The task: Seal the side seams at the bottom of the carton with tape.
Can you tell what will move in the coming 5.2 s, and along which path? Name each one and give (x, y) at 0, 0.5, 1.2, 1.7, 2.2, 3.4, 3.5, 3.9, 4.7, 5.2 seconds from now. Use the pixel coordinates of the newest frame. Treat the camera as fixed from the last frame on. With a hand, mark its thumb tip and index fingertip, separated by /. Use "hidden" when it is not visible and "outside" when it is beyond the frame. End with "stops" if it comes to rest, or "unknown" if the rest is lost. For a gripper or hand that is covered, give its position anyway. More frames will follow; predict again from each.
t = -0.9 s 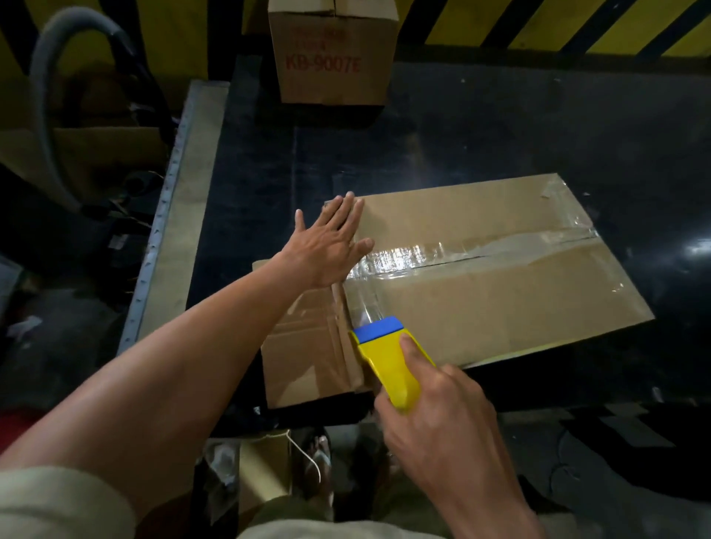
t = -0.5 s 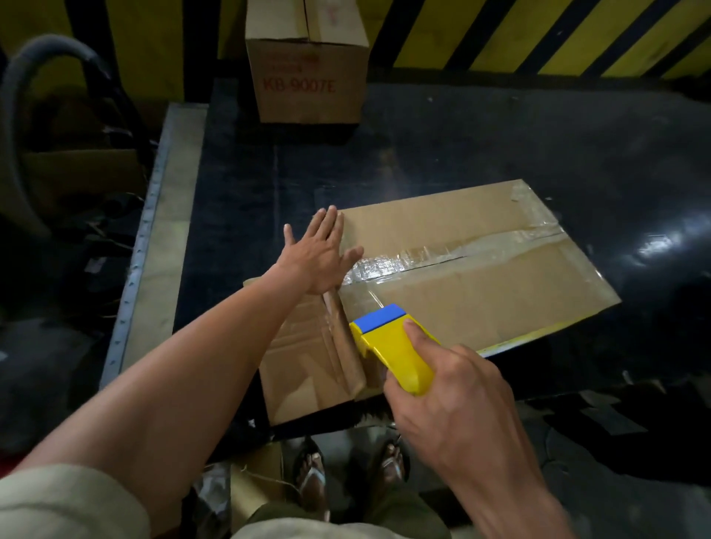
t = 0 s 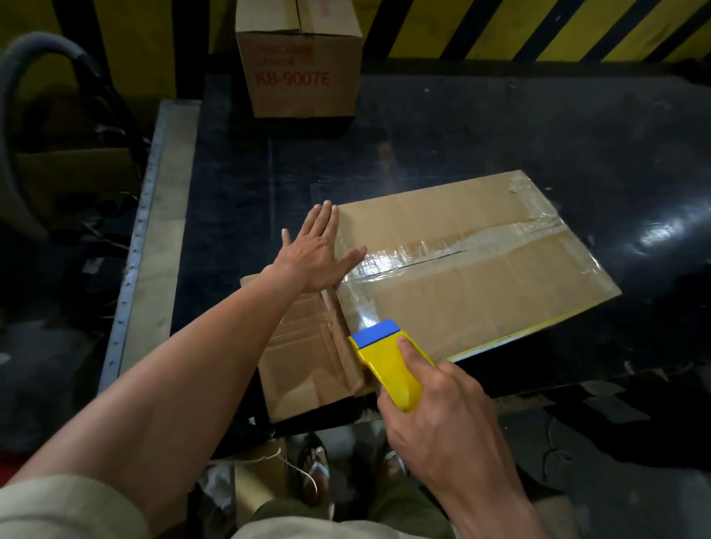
brown carton with yellow stripe: (450, 272) (451, 277) (441, 282) (442, 283) (441, 284) (440, 279) (438, 275) (438, 273) (458, 247) (487, 246)
yellow and blue tape dispenser: (391, 363) (398, 382) (397, 389) (413, 425) (412, 431) (405, 440) (428, 429) (505, 363) (684, 264) (622, 291)
left hand: (365, 246)/(332, 204) (375, 258)/(335, 202) (390, 284)/(360, 235) (395, 286)/(363, 235) (408, 308)/(373, 252) (418, 328)/(375, 245) (415, 323)/(376, 242) (405, 308)/(370, 234) (590, 252)/(554, 215) (587, 247)/(555, 210)
right hand: (377, 381)/(401, 317) (379, 400)/(405, 338) (380, 404)/(408, 342) (390, 448)/(419, 376) (389, 456)/(418, 387) (400, 426)/(402, 412) (420, 413)/(431, 381) (484, 360)/(514, 321) (685, 264)/(697, 249) (631, 280)/(626, 277)

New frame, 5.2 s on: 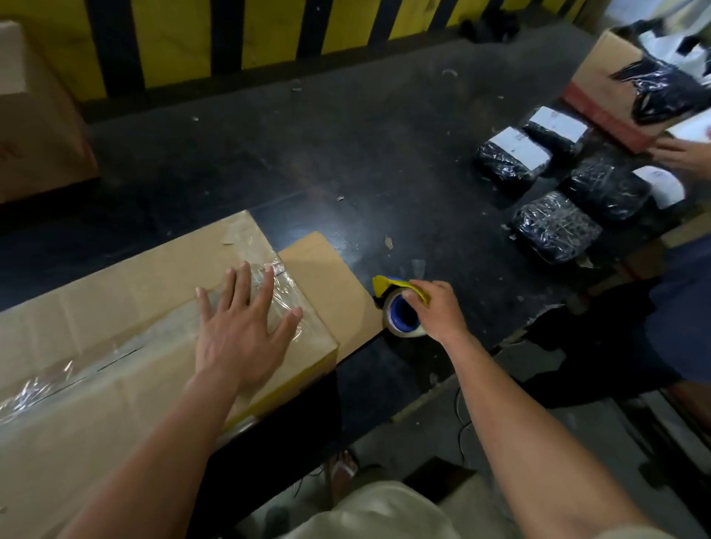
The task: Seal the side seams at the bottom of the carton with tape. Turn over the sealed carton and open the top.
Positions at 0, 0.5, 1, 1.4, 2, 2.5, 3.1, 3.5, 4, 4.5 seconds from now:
brown carton with yellow stripe: (150, 361) (153, 355) (119, 384) (144, 367) (103, 329) outside (31, 262) (28, 279) (80, 279) (75, 283)
yellow and blue tape dispenser: (401, 307) (411, 297) stops
left hand: (297, 306)/(268, 264) (296, 304)/(268, 263) (239, 303)/(214, 270) (9, 383)/outside outside outside outside outside outside outside
right hand: (406, 293)/(409, 286) (400, 327)/(432, 277) (328, 275)/(353, 239) (238, 279)/(275, 242) (198, 263)/(248, 209) (175, 97)/(169, 128) (213, 223)/(189, 147) (190, 226)/(215, 131) (232, 287)/(207, 236) (219, 292)/(211, 241)

